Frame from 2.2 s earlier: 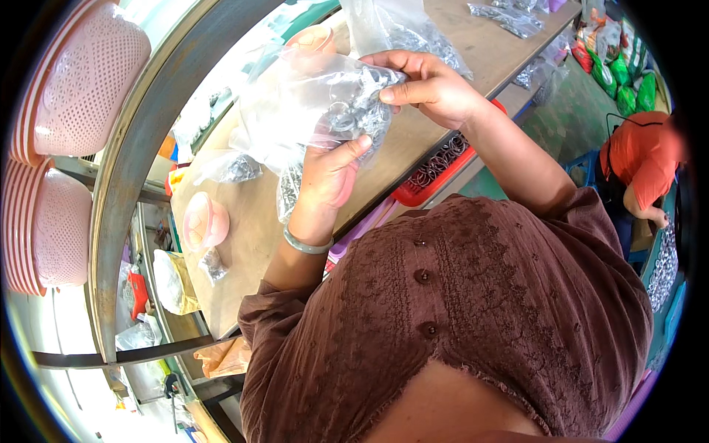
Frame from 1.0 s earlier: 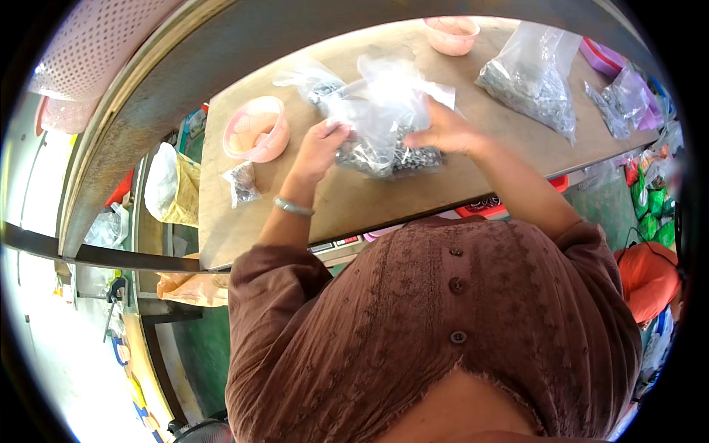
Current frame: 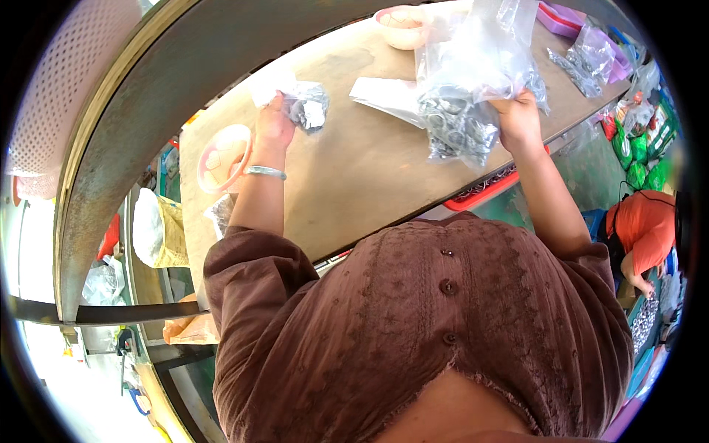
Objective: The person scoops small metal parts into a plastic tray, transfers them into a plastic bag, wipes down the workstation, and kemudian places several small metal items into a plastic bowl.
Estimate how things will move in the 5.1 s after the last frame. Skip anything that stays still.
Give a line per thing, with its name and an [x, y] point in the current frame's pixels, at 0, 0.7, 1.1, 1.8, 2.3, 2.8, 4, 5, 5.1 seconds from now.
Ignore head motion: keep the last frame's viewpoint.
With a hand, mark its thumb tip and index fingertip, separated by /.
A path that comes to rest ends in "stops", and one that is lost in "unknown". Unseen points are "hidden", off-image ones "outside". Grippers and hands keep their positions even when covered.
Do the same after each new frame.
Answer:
clear bag of metal rings: [463, 102] [541, 114] [570, 109] [592, 99] [549, 37] [533, 41] [546, 44] stops
clear bag of dark metal parts: [471, 144] [526, 157] [551, 149] [582, 134] hidden hidden hidden hidden hidden
medium clear bag of silver parts: [299, 103] [408, 65] [458, 67] [546, 84] [562, 69] [518, 52] [523, 58] [533, 61] [539, 62]
left hand: [279, 90]/[284, 82] [357, 27]/[385, 29] [420, 19]/[431, 18] [521, 33]/[520, 39] [549, 33]/[545, 35] [512, 37]/[505, 34] [516, 42]/[511, 42] [523, 43]/[518, 41] [529, 45]/[523, 42]
right hand: [485, 95]/[481, 77] [552, 116]/[548, 97] [578, 114]/[576, 101] [587, 103]/[586, 92] [540, 37]/[538, 30] [527, 40]/[525, 35] [578, 83]/[577, 84] [584, 75]/[583, 74] [591, 84]/[589, 83]

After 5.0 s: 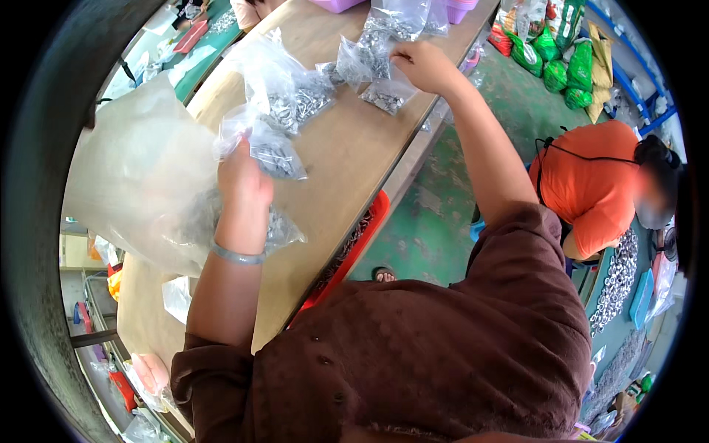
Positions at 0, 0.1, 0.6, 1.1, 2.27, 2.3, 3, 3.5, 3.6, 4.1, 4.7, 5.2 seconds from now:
medium clear bag of silver parts: [268, 147] [268, 151] [315, 213] [288, 289] [240, 300] [239, 299] [243, 312] [241, 327] [242, 323] [241, 313] [295, 287] [320, 181]
left hand: [242, 132]/[245, 124] [242, 138]/[242, 129] [252, 172]/[286, 156] [198, 225]/[247, 189] [242, 317]/[228, 263] [240, 315]/[227, 261] [243, 334]/[237, 264] [224, 328]/[234, 259] [222, 328]/[233, 257] [226, 316]/[232, 248] [303, 295]/[294, 243] [264, 256]/[255, 219]
right hand: [386, 64]/[388, 59] [401, 73]/[400, 71] [379, 214]/[358, 149] [335, 311]/[308, 253] [279, 337]/[280, 254] [280, 338]/[282, 252] [282, 332]/[279, 284] [282, 327]/[261, 330] [286, 321]/[264, 320] [287, 323]/[271, 309] [284, 339]/[275, 251] [310, 146]/[309, 147]

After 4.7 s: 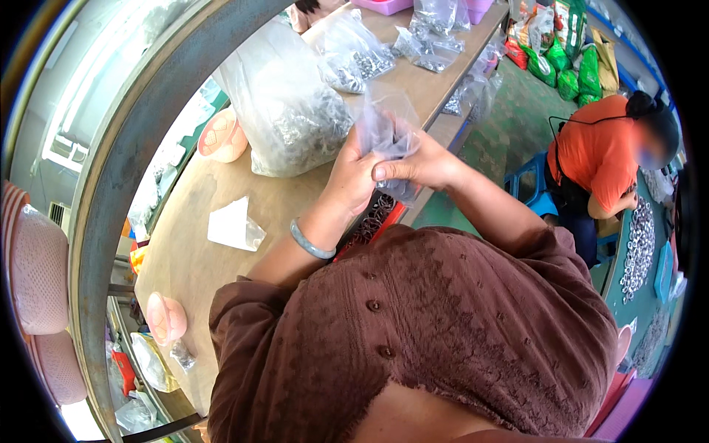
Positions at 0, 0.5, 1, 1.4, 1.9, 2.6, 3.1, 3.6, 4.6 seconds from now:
medium clear bag of silver parts: [388, 135] [395, 95] [349, 85] [357, 74] [334, 76] stops
nearly empty clear plastic bag: [235, 225] [235, 225] [235, 225] [235, 225] [216, 231] [191, 272] [192, 244] [243, 204] [316, 163]
large clear bag of metal parts: [286, 105] [286, 105] [286, 105] [286, 105] [286, 105] [274, 130] [260, 161] [205, 214] [205, 214]
left hand: [388, 155]/[383, 115] [353, 134]/[346, 111] [263, 222]/[262, 210] [251, 253]/[240, 250] [208, 243]/[208, 237] [183, 272]/[183, 271] [196, 241]/[191, 236] [277, 201]/[264, 190] [164, 348]/[172, 345]
right hand: [376, 175]/[368, 120] [389, 70]/[385, 77] [339, 72]/[354, 67] [345, 56]/[345, 55] [297, 114]/[309, 57] [254, 89]/[269, 82] [223, 123]/[227, 115] [259, 178]/[252, 153] [316, 141]/[308, 122]

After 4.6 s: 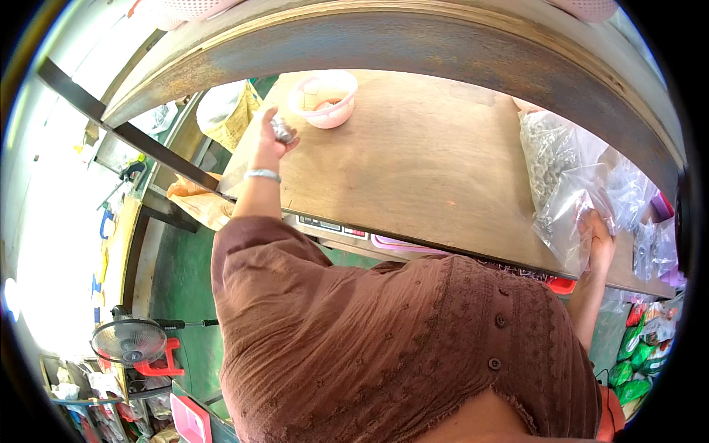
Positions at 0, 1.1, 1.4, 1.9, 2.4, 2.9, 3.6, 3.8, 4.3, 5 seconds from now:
nearly empty clear plastic bag: [576, 216] [579, 223] [581, 227] [583, 230] [587, 233] [588, 236] [592, 248] [595, 254] [625, 224] [594, 163]
small packet of metal parts: [281, 130] [325, 89] [334, 84] [336, 84] [338, 89] [341, 89] [359, 87] [364, 90] [386, 127] [485, 143]
pink bowl with metal parts and paper label: [325, 99] [395, 108] [405, 108] [408, 105] [408, 105] [412, 105] [429, 107] [425, 110] [425, 124] [456, 135]
left hand: [277, 111]/[284, 117] [352, 107]/[339, 88] [362, 104]/[349, 82] [365, 101]/[352, 81] [367, 104]/[353, 84] [369, 105]/[356, 84] [387, 104]/[374, 82] [388, 107]/[383, 91] [401, 108]/[398, 117] [477, 120]/[497, 133]
right hand: [595, 213]/[598, 195] [598, 221]/[601, 203] [601, 225]/[604, 207] [603, 228]/[606, 210] [605, 232]/[609, 213] [607, 235]/[611, 218] [610, 251]/[617, 231] [612, 254]/[619, 233] [621, 238]/[636, 215] [587, 186]/[605, 161]

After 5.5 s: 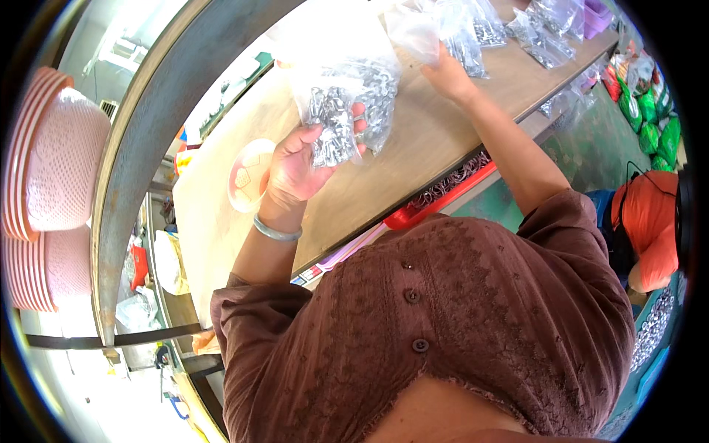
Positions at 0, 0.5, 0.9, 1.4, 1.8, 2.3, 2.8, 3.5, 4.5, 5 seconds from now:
large clear bag of metal parts: [360, 72] [360, 72] [360, 72] [360, 72] [360, 72] [360, 72] [358, 80] [282, 137] [253, 131] [253, 131]
small packet of metal parts: [330, 122] [377, 99] [415, 75] [439, 78] [434, 69] stops
left hand: [316, 127]/[345, 101] [369, 103]/[383, 88] [425, 65]/[409, 61] [449, 61]/[408, 45] [440, 59]/[404, 42] [361, 95]/[330, 69] [297, 24]/[304, 24] [207, 73]/[224, 62] [195, 130]/[205, 123] [223, 205]/[204, 202]
right hand: [423, 66]/[432, 33] [425, 73]/[432, 64] [430, 69]/[441, 67] [436, 63]/[450, 29] [433, 62]/[442, 29] [533, 89]/[533, 78] [410, 128]/[430, 89] [324, 148]/[316, 103] [341, 69]/[333, 67] [379, 88]/[372, 76]

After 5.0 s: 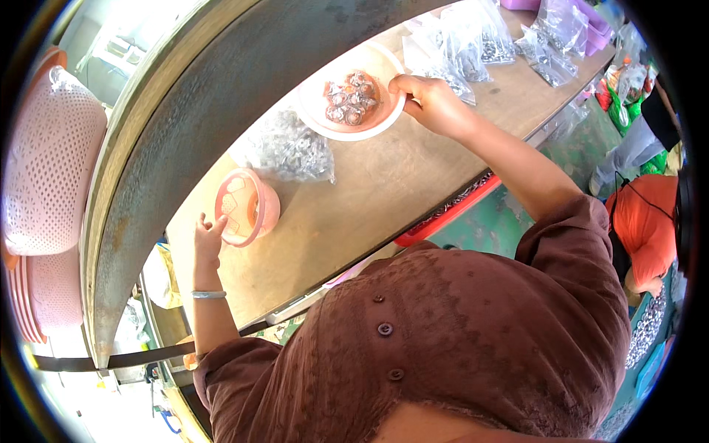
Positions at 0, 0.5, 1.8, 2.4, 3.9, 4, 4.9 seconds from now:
pink bowl with metal watch cases: [350, 92] [353, 105] [397, 133] [532, 236] outside outside outside
left hand: [221, 219]/[200, 214] [219, 213]/[195, 203] [384, 106]/[388, 99] [524, 183]/[538, 140] outside outside outside
right hand: [398, 102]/[393, 89] [418, 123]/[412, 107] [462, 158]/[455, 148] [527, 300]/[537, 293] outside outside outside

